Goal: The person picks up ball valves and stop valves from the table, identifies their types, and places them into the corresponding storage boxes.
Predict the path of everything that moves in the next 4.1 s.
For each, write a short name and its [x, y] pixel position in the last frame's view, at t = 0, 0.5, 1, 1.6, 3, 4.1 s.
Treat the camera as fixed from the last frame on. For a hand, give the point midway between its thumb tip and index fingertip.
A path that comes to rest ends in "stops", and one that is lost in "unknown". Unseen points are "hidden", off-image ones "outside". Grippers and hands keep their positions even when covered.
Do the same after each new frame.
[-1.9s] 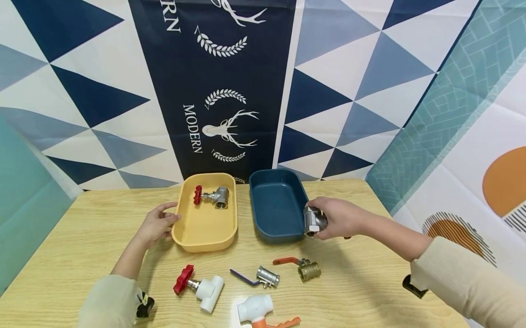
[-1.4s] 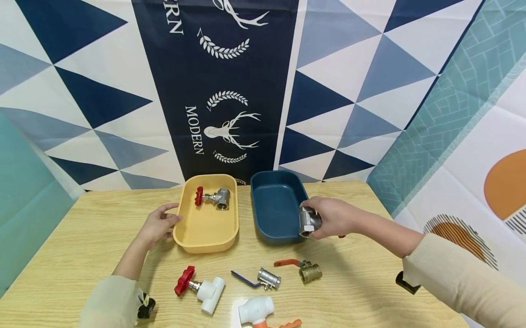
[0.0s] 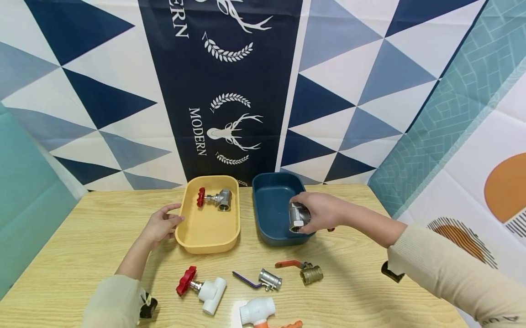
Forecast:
silver metal stop valve with red handwheel: [303, 217] [299, 215] [294, 214] [287, 212] [272, 209] [260, 208]
right hand: [304, 217] [299, 216] [293, 215] [286, 212] [272, 208] [261, 208]

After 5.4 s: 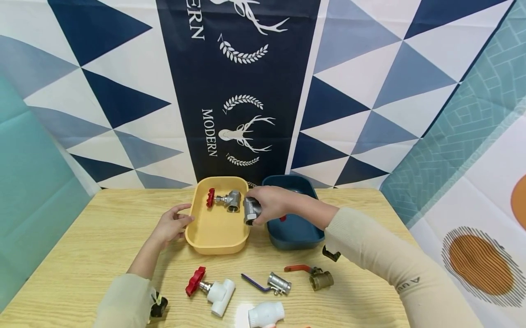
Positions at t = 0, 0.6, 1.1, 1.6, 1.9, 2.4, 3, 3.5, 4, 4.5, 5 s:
silver metal stop valve with red handwheel: [256, 210] [247, 209] [240, 209] [236, 209] [231, 209] [227, 208] [221, 210] [217, 212] [216, 213] stops
right hand: [257, 212] [250, 210] [243, 211] [239, 211] [235, 211] [230, 209] [224, 212] [221, 213] [219, 214] stops

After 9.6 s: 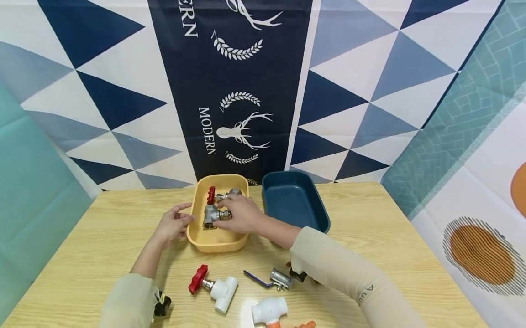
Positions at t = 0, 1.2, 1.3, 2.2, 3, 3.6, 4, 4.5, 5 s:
right hand: [224, 216] [232, 238] [232, 241] [227, 264] [220, 280] [219, 288] [216, 293] [215, 297] [216, 299]

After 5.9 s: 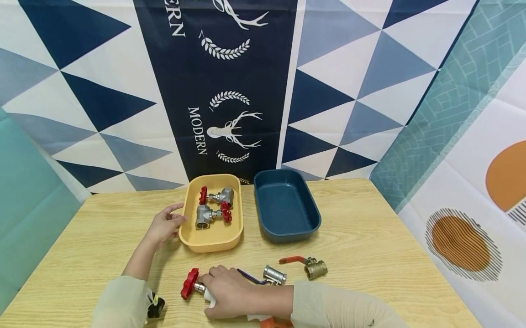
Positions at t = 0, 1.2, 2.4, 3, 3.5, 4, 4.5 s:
white plastic stop valve with red handwheel: [206, 292] [210, 273] [215, 244] [217, 231] [219, 219] [219, 209] [221, 201]
right hand: [211, 298] [214, 280] [219, 248] [220, 235] [222, 223] [222, 213] [225, 204]

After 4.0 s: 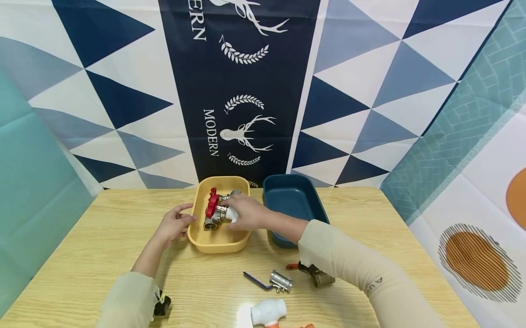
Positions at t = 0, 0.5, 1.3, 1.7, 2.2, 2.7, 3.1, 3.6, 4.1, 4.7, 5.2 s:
white plastic stop valve with red handwheel: [229, 211] [232, 203] [230, 196] [230, 195] [230, 192] stops
right hand: [232, 215] [235, 206] [232, 199] [234, 197] [233, 195] stops

